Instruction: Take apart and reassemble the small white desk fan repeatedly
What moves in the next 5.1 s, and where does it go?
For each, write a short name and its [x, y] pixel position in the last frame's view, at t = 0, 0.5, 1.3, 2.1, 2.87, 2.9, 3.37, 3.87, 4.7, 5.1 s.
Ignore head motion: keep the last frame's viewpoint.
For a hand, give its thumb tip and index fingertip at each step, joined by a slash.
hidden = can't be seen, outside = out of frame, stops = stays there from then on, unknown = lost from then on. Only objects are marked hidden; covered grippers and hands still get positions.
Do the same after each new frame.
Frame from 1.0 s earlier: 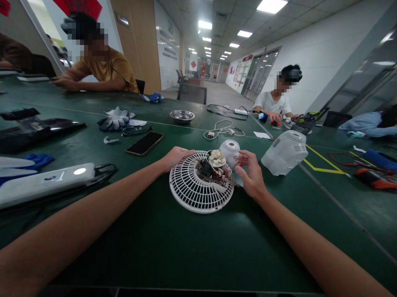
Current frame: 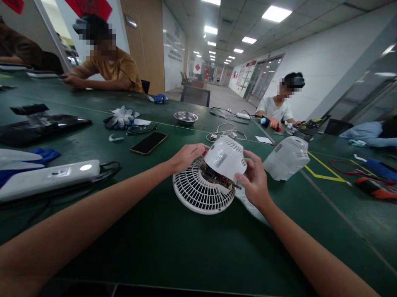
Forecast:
white round fan grille with motor: [203, 186] [203, 191] [203, 191] [212, 187] [213, 188] [213, 188] [213, 189] [213, 177] [223, 167] [216, 163]
white vented motor cover: [225, 158] [221, 166] [221, 167] [224, 170] [224, 171] [224, 171] [226, 171] [230, 160] [254, 163] [257, 165]
left hand: [206, 148]/[211, 153] [213, 175]/[216, 160] [211, 181]/[219, 158] [216, 191]/[226, 148] [215, 190]/[225, 150] [215, 190]/[225, 150] [221, 188]/[224, 150] [198, 145]/[200, 153] [205, 153]/[203, 156] [201, 153]/[199, 155]
right hand: [234, 174]/[242, 152] [224, 182]/[233, 154] [221, 183]/[230, 151] [229, 189]/[229, 156] [231, 191]/[229, 157] [231, 191]/[229, 158] [225, 192]/[233, 154] [230, 178]/[242, 150] [249, 163]/[255, 152] [278, 160]/[300, 146]

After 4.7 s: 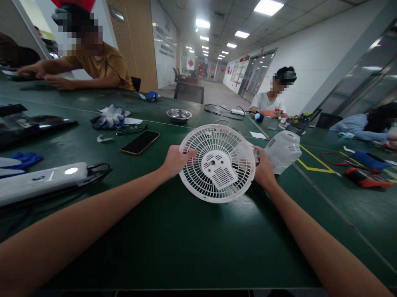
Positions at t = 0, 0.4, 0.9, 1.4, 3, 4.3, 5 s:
white round fan grille with motor: [217, 163] [210, 160] [210, 159] [210, 160] [210, 160] [205, 174] [201, 177]
stack of white motor covers: [282, 151] [280, 152] [282, 137] [284, 146] [274, 153] stops
white vented motor cover: hidden hidden hidden hidden [260, 137] [232, 148] [230, 153]
left hand: [198, 150]/[196, 153] [194, 150]/[192, 152] [194, 150]/[192, 152] [194, 150]/[192, 152] [194, 151]/[192, 152] [185, 137]/[193, 154] [192, 152]/[193, 155]
right hand: [243, 159]/[249, 147] [271, 153]/[292, 139] [270, 146]/[289, 141] [282, 150]/[298, 145] [254, 154]/[272, 144] [223, 176]/[231, 153] [230, 164]/[239, 148]

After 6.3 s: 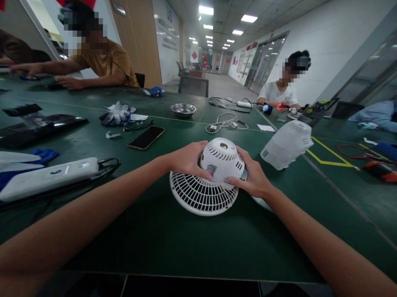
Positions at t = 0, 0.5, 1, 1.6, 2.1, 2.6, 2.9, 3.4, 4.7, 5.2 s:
white round fan grille with motor: [204, 189] [204, 189] [213, 179] [215, 180] [214, 180] [215, 177] [217, 171] [217, 171] [220, 154] [210, 149]
stack of white motor covers: [287, 145] [287, 145] [287, 145] [287, 145] [287, 145] [287, 145] [287, 145] [287, 145] [287, 145] [297, 142]
white vented motor cover: [221, 160] [221, 160] [223, 159] [222, 162] [221, 163] [229, 153] [230, 148] [231, 148] [258, 145] [255, 152]
left hand: [211, 180]/[220, 153] [212, 178]/[220, 153] [211, 179]/[221, 133] [215, 181]/[222, 142] [209, 184]/[221, 142] [220, 172]/[226, 144] [210, 159]/[203, 162] [207, 158]/[203, 163] [199, 145]/[197, 152] [194, 143]/[192, 146]
right hand: [225, 181]/[230, 145] [223, 179]/[228, 144] [228, 179]/[232, 145] [229, 182]/[227, 148] [230, 182]/[227, 149] [230, 171]/[238, 138] [235, 164]/[243, 137] [233, 166]/[243, 138] [247, 156]/[260, 140] [261, 152]/[270, 138]

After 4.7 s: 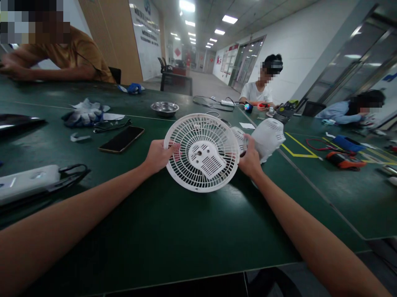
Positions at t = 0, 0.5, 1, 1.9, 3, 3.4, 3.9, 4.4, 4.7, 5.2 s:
white round fan grille with motor: [202, 153] [193, 148] [193, 148] [190, 148] [190, 147] [187, 147] [190, 143] [184, 168] stops
right hand: [229, 153]/[240, 137] [241, 148]/[249, 134] [254, 146]/[272, 140] [265, 141]/[281, 135] [229, 149]/[240, 140] [229, 150]/[237, 141] [220, 151]/[216, 150] [208, 170]/[218, 154] [225, 152]/[234, 138] [231, 144]/[236, 139]

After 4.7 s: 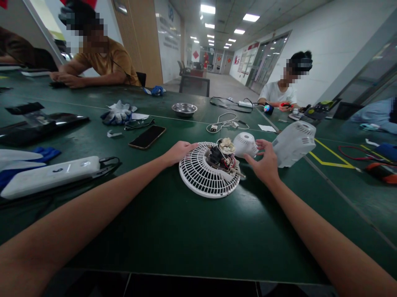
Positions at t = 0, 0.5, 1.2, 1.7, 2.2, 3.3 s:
white round fan grille with motor: [210, 168] [210, 168] [208, 175] [208, 175] [208, 175] [216, 178]
white vented motor cover: [245, 146] [247, 145] [230, 149] [224, 152] [225, 155] [223, 155]
left hand: [200, 144]/[194, 154] [199, 144]/[195, 153] [201, 145]/[202, 139] [215, 166]/[217, 139] [217, 170]/[215, 152] [214, 178]/[221, 130]
right hand: [244, 154]/[255, 140] [251, 147]/[256, 141] [229, 165]/[249, 132] [226, 166]/[238, 133] [229, 168]/[238, 135] [229, 176]/[234, 141]

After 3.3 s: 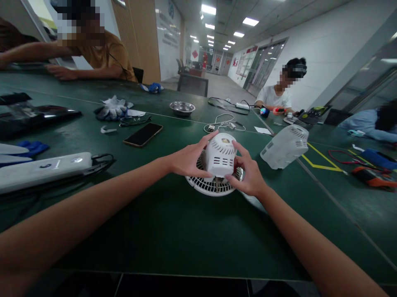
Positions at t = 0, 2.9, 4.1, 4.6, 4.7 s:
white round fan grille with motor: [214, 177] [221, 155] [214, 152] stops
stack of white motor covers: [285, 147] [285, 147] hidden [270, 137] [286, 136]
white vented motor cover: [220, 155] [258, 146] [258, 151] hidden hidden
left hand: [210, 177]/[219, 130] [202, 140]/[198, 140] [195, 142]/[194, 141] stops
right hand: [225, 175]/[231, 141] [249, 153]/[262, 141] unknown

